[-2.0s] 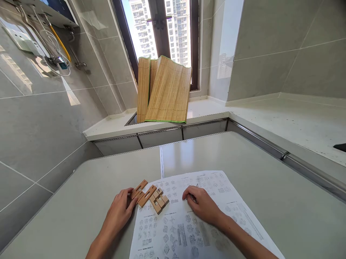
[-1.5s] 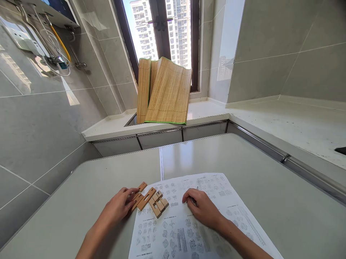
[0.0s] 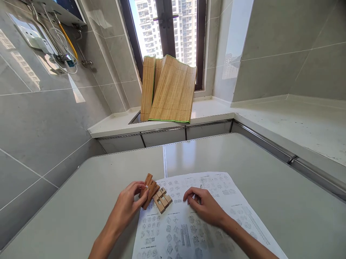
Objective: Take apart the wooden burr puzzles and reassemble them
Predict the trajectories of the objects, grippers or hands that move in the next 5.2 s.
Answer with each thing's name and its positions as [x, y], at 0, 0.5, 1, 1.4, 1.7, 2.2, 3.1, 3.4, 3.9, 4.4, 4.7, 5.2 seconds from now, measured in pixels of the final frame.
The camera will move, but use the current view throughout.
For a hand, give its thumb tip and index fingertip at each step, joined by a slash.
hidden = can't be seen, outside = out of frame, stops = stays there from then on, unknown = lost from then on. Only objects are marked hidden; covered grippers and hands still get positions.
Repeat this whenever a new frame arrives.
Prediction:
dark slotted wooden slat: [150, 195] [195, 191] [198, 172] [190, 173] [192, 174] [192, 175] [192, 176] [192, 176] [191, 177] [191, 178] [194, 177] [190, 187]
dark notched wooden slat: [146, 183] [190, 182] [188, 180] [188, 182] [187, 187] [150, 176] [147, 183] stops
dark slotted wooden slat: [155, 191] [155, 191] [155, 191] [155, 191] [155, 191] [155, 191] [155, 191] [151, 192] [150, 191] [171, 185] [178, 182] [176, 183]
left hand: [149, 190]/[148, 191] [192, 185]/[193, 185] [190, 187]/[193, 185] [190, 192]/[192, 188] [190, 194]/[191, 199] [150, 180]/[150, 182] [146, 187]/[144, 187] [153, 193]/[150, 191] [152, 192]/[150, 195] [174, 188]/[177, 193] [183, 186]/[186, 190] [181, 192]/[180, 183]
right hand: [188, 197]/[185, 202] [193, 183]/[193, 193] [204, 171]/[200, 170] [198, 175]/[193, 173] [199, 173]/[193, 174] [199, 174]/[193, 176] [198, 174]/[193, 176] [198, 175]/[193, 177] [198, 175]/[193, 177] [196, 177]/[193, 179] [199, 176]/[198, 180] [190, 186]/[195, 191]

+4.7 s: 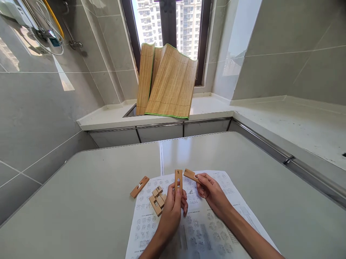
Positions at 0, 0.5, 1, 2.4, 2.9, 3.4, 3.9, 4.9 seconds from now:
dark slotted wooden slat: [193, 176] [190, 187] [189, 189] [184, 186] [183, 188] [182, 188] [183, 190] [180, 193]
dark slotted wooden slat: [178, 183] [174, 183] [175, 180] [173, 178] [173, 178] [180, 183] [179, 182] [172, 186]
left hand: [182, 187]/[185, 190] [179, 192]/[178, 183] [177, 194]/[177, 180] [173, 193]/[174, 177] [172, 194]/[174, 178] [179, 198]/[180, 180] [179, 196]/[182, 181] [169, 183]/[179, 182]
right hand: [199, 175]/[197, 180] [189, 186]/[194, 191] [189, 187]/[194, 193] [190, 185]/[187, 189] [189, 188]/[181, 188] [186, 191]/[179, 190] [186, 193]/[178, 191] [186, 198]/[179, 192]

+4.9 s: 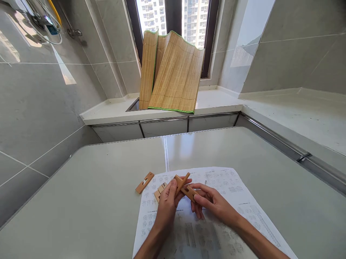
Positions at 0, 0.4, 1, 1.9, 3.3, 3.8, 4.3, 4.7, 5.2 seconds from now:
dark slotted wooden slat: [187, 190] [174, 187] [151, 183] [196, 208] [196, 209] [193, 206] [192, 204] [192, 206] [192, 208]
dark notched wooden slat: [145, 183] [145, 183] [164, 183] [203, 182] [196, 192] [191, 192] [188, 196] [186, 204] [187, 206]
dark slotted wooden slat: [182, 184] [168, 179] [144, 175] [193, 194] [189, 201] [188, 202] [193, 194] [192, 201] [192, 204]
left hand: [176, 180]/[186, 178] [163, 174]/[173, 172] [140, 170]/[150, 166] [188, 187]/[199, 191] [190, 187]/[199, 195] [190, 187]/[199, 197] [186, 184]/[194, 196] [186, 186]/[196, 189] [186, 187]/[195, 193]
right hand: [194, 195]/[185, 189] [183, 176]/[182, 181] [152, 182]/[152, 182] [207, 179]/[198, 183] [200, 183]/[193, 189] [198, 186]/[193, 188] [196, 191]/[193, 193] [194, 197]/[195, 200] [196, 200]/[198, 203]

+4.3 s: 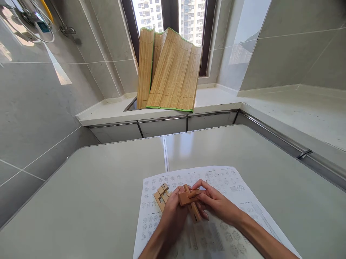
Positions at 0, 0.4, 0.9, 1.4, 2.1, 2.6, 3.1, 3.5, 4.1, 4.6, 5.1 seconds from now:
dark slotted wooden slat: [193, 206] [193, 208] [193, 210] [198, 199] [218, 162] [220, 164] [221, 165] stops
dark notched wooden slat: [189, 197] [187, 206] [187, 208] [190, 192] [216, 163] [218, 165] stops
dark slotted wooden slat: [194, 196] [193, 203] [193, 205] [199, 189] [219, 159] [220, 161] [220, 163] [219, 167] stops
pale notched wooden block: [167, 189] [167, 189] [167, 189] [167, 189] [167, 189] [167, 189] [167, 189] [167, 189] [169, 192] [192, 193] [196, 188]
pale notched wooden block: [164, 195] [164, 195] [164, 195] [164, 195] [164, 195] [164, 195] [164, 195] [164, 195] [165, 197] [188, 201] [188, 201]
pale notched wooden block: [159, 201] [159, 201] [159, 201] [159, 201] [159, 201] [159, 201] [159, 201] [159, 201] [162, 203] [187, 209] [188, 213]
left hand: [187, 185]/[194, 197] [187, 187]/[196, 190] [187, 188]/[196, 194] [183, 184]/[195, 186] [187, 188]/[194, 188] [190, 190]/[197, 192] [194, 194]/[200, 196] [187, 199]/[189, 197] [172, 199]/[164, 182] [196, 209]/[193, 187] [197, 220]/[192, 186]
right hand: [197, 192]/[194, 194] [195, 198]/[196, 201] [197, 202]/[200, 204] [203, 191]/[196, 192] [224, 163]/[225, 165] unknown

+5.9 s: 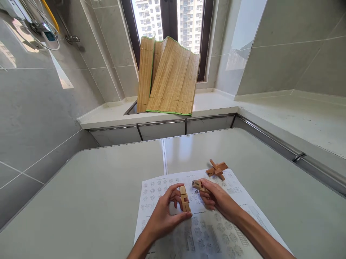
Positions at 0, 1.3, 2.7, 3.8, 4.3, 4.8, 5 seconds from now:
pale notched wooden block: [199, 186] [188, 199] [186, 200] [184, 201] [183, 198] [176, 190] [178, 192]
pale notched wooden block: [184, 199] [185, 202] [185, 200] [187, 203] [185, 203] [178, 195] [179, 196]
left hand: [191, 216]/[185, 186] [194, 216]/[187, 187] [187, 203]/[191, 194] [193, 221]/[191, 194] [191, 218]/[188, 191] [187, 204]/[178, 182] [189, 208]/[181, 183]
right hand: [201, 180]/[197, 189] [193, 199]/[192, 199] [193, 193]/[195, 201] [191, 197]/[193, 202] [193, 193]/[190, 196] [189, 205]/[191, 203] [190, 203]/[190, 197]

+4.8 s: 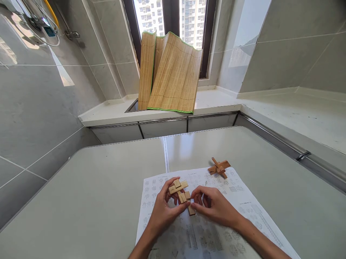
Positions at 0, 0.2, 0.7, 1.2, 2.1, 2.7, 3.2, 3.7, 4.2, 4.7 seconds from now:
pale notched wooden block: [178, 187] [180, 189] [185, 195] [185, 194] [177, 185] [182, 191] [187, 197] [193, 204] [188, 197] [186, 202]
pale notched wooden block: [180, 192] [181, 194] [187, 200] [187, 199] [179, 190] [183, 195] [189, 202] [195, 207] [190, 202] [191, 202]
pale notched wooden block: [190, 206] [190, 206] hidden hidden [191, 193] [193, 197] [194, 201] [200, 203] [190, 201] [191, 203]
left hand: [189, 202]/[180, 180] [191, 205]/[182, 181] [193, 214]/[190, 189] [194, 215]/[189, 189] [187, 198]/[179, 179] [192, 206]/[184, 182] [192, 217]/[190, 190] [197, 226]/[199, 195] [195, 215]/[193, 189] [194, 213]/[193, 188]
right hand: [191, 202]/[192, 201] [191, 201]/[192, 195] [193, 195]/[190, 192] [193, 195]/[190, 191] [192, 204]/[193, 198] [198, 202]/[196, 196] [196, 202]/[197, 193] [197, 212]/[196, 197] [195, 197]/[192, 193] [193, 195]/[199, 207]

